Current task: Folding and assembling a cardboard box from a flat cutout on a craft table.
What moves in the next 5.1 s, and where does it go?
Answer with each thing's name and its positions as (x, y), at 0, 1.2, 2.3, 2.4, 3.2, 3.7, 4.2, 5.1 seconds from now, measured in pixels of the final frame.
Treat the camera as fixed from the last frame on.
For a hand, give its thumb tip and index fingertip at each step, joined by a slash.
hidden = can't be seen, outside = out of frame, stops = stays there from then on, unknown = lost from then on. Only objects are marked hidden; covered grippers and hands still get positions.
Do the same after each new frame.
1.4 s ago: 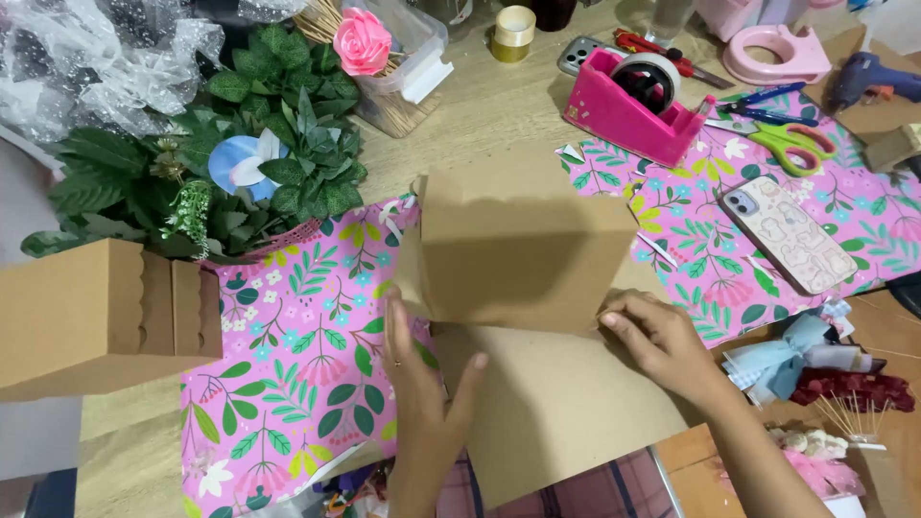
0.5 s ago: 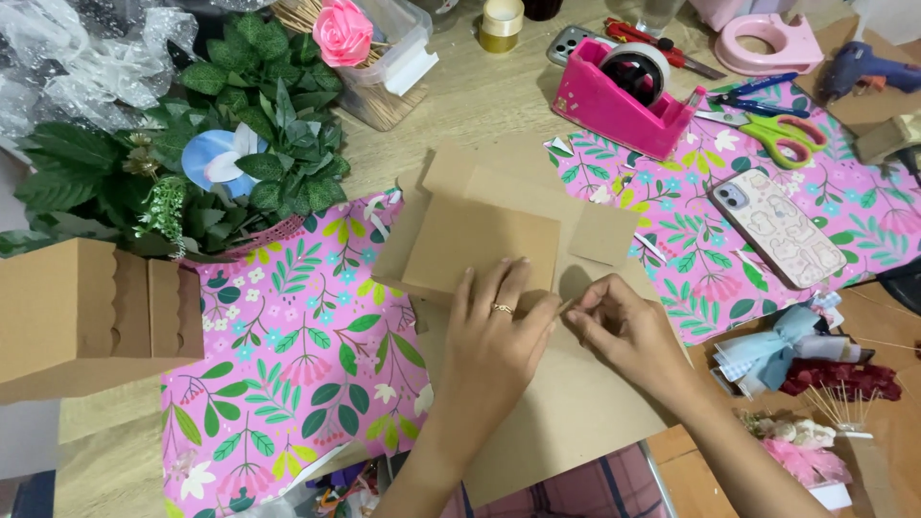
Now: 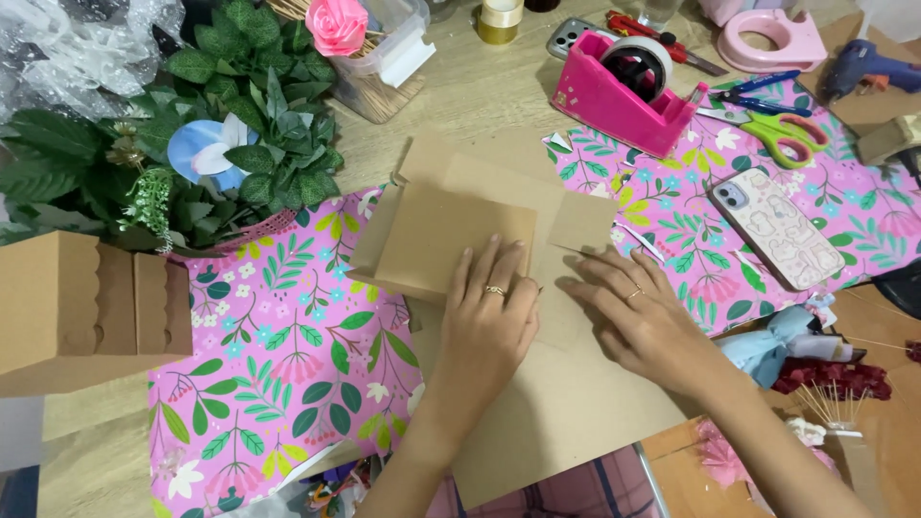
brown cardboard box with scalloped lid: (475, 248) (472, 272) (468, 276) (466, 276) (461, 265) (467, 282) (470, 291) (451, 279)
left hand: (534, 298)/(528, 295) (491, 328)/(493, 343) (465, 356)/(470, 351) (463, 359)/(463, 367) (446, 361)/(456, 349) (501, 240)/(516, 217) (537, 219)/(486, 210) (444, 347)/(419, 334)
right hand: (605, 317)/(567, 285) (541, 351)/(527, 353) (498, 364)/(506, 383) (503, 364)/(507, 385) (488, 349)/(496, 374) (490, 362)/(496, 376) (503, 359)/(505, 374) (507, 350)/(509, 366)

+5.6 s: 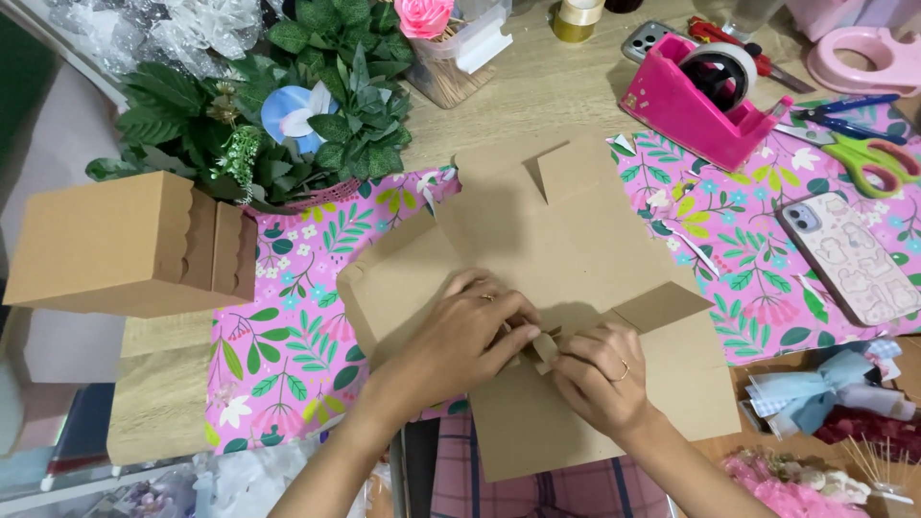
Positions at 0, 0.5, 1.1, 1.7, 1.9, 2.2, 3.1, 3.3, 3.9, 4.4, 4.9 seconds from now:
brown cardboard box with scalloped lid: (515, 262) (518, 260) (510, 258) (512, 261) (510, 261) (513, 261) (503, 268) (501, 272) (501, 274) (494, 270) (490, 267)
left hand: (538, 329)/(526, 329) (543, 329)/(527, 339) (545, 340)/(520, 339) (532, 332)/(520, 340) (526, 328)/(521, 341) (532, 329)/(530, 335) (514, 345)/(509, 336) (499, 367)/(512, 355) (523, 365)/(565, 354) (562, 353)/(574, 341) (557, 322)/(564, 342)
right hand: (561, 351)/(561, 363) (559, 348)/(566, 369) (558, 353)/(558, 353) (564, 339)/(554, 347) (558, 339)/(553, 348) (548, 329)/(550, 341) (652, 358)/(638, 324) (647, 361)/(631, 352) (654, 338)/(655, 310) (623, 338)/(593, 330) (629, 356)/(584, 337)

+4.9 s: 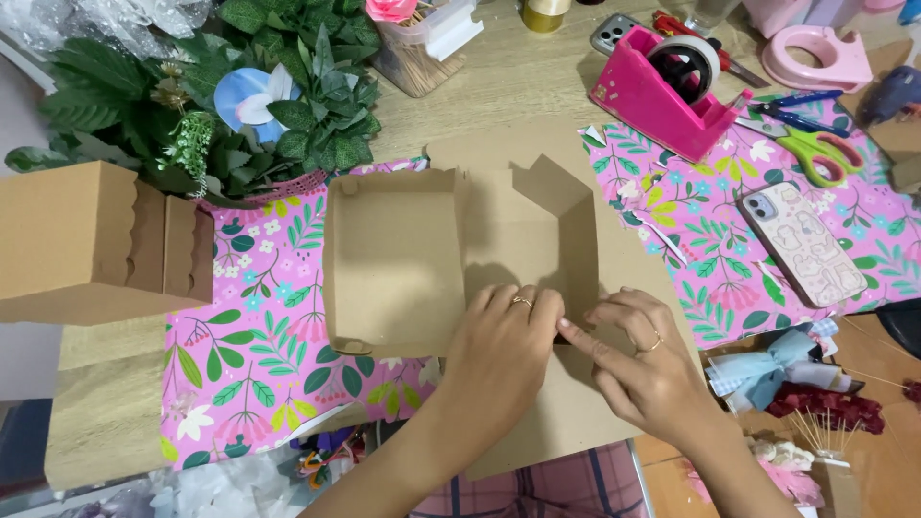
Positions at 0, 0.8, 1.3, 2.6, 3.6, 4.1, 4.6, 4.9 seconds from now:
brown cardboard box with scalloped lid: (468, 259) (467, 260) (467, 259) (524, 245) (509, 217) (503, 214) (486, 209) (482, 208)
left hand: (536, 313)/(544, 334) (533, 328)/(560, 325) (540, 328)/(559, 334) (517, 364)/(537, 365) (524, 336)/(536, 285) (527, 341)/(536, 293) (503, 331)/(535, 277) (507, 331)/(537, 278)
right hand: (608, 345)/(563, 328) (574, 335)/(581, 354) (579, 331)/(585, 351) (697, 282)/(711, 261) (591, 332)/(561, 298) (568, 337)/(559, 323) (599, 279)/(558, 253) (594, 290)/(550, 251)

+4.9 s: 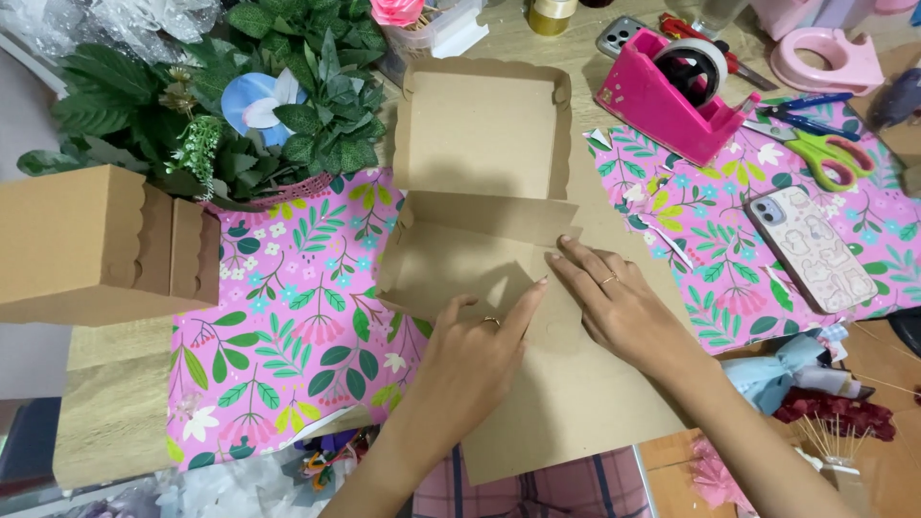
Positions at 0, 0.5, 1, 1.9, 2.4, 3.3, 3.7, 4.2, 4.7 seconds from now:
brown cardboard box with scalloped lid: (486, 213) (512, 224) (518, 217) (532, 225) (530, 222) (527, 223) (533, 226) (547, 230) (564, 233)
left hand: (511, 337)/(541, 284) (511, 337)/(526, 288) (496, 340)/(552, 301) (530, 353)/(547, 306) (528, 356)/(530, 309) (530, 362)/(537, 341) (538, 367)/(535, 345) (527, 357)/(513, 371) (524, 381)/(578, 343)
right hand: (599, 295)/(555, 257) (576, 313)/(558, 302) (565, 334)/(564, 341) (548, 345)/(562, 351) (552, 346)/(562, 352) (566, 350)/(568, 341) (551, 343)/(558, 346) (654, 319)/(635, 300) (625, 299)/(633, 276)

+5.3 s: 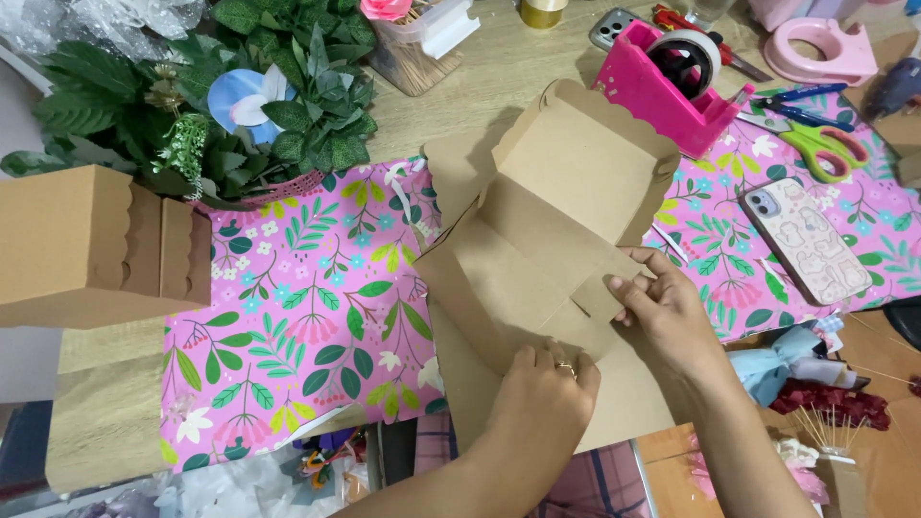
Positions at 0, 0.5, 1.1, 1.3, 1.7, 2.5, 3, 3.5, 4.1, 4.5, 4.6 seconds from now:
brown cardboard box with scalloped lid: (550, 237) (540, 227) (531, 235) (525, 234) (537, 237) (531, 239) (538, 248) (542, 252) (539, 252) (533, 254) (529, 255)
left hand: (562, 400)/(577, 357) (521, 377)/(556, 362) (550, 302)/(546, 309) (542, 298)/(538, 308) (552, 310)/(551, 324) (557, 321)/(549, 327) (566, 332)/(548, 337) (569, 327)/(557, 331) (564, 330)/(560, 337) (574, 316)/(559, 344) (589, 324)/(586, 335)
right hand: (613, 281)/(618, 262) (614, 303)/(605, 280) (557, 345)/(552, 327) (551, 337)/(548, 334) (564, 343)/(578, 358) (583, 353)/(579, 347) (589, 343)/(581, 345) (588, 342)/(580, 336) (583, 337)/(581, 338) (594, 359)/(587, 318) (600, 358)/(607, 312)

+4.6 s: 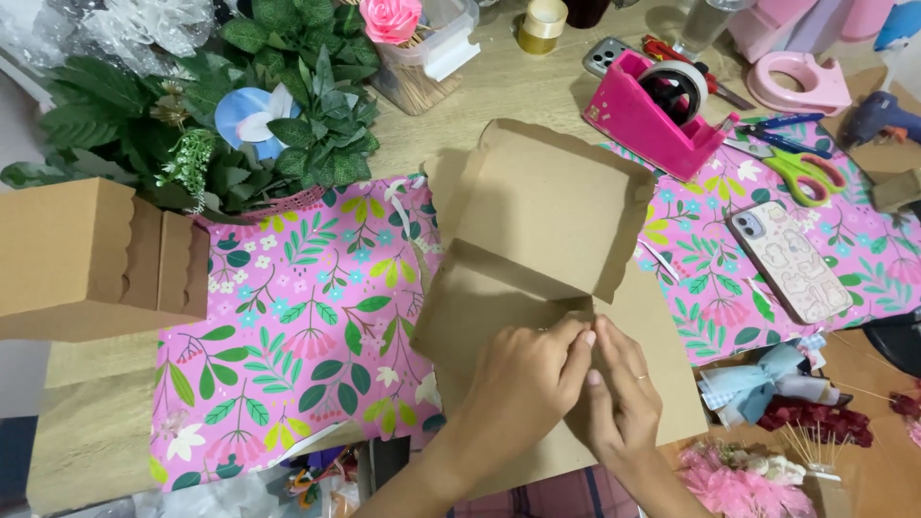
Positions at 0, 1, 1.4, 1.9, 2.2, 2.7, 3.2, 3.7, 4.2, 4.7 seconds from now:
brown cardboard box with scalloped lid: (527, 270) (546, 265) (548, 266) (541, 271) (555, 297) (545, 293) (567, 320) (558, 352) stops
left hand: (585, 337)/(582, 348) (576, 311)/(581, 319) (576, 319)/(572, 317) (579, 331)/(560, 336) (553, 307)/(547, 313) (462, 255)/(442, 196) (452, 303)/(460, 254) (464, 350)/(481, 333) (448, 381)/(484, 315) (443, 398)/(484, 313)
right hand: (595, 371)/(602, 326) (599, 314)/(605, 334) (600, 315)/(613, 343) (593, 319)/(621, 339) (628, 325)/(666, 338) (631, 279)/(625, 263) (638, 292)/(628, 275) (644, 373)/(642, 303) (648, 400)/(639, 340) (628, 418)/(626, 352)

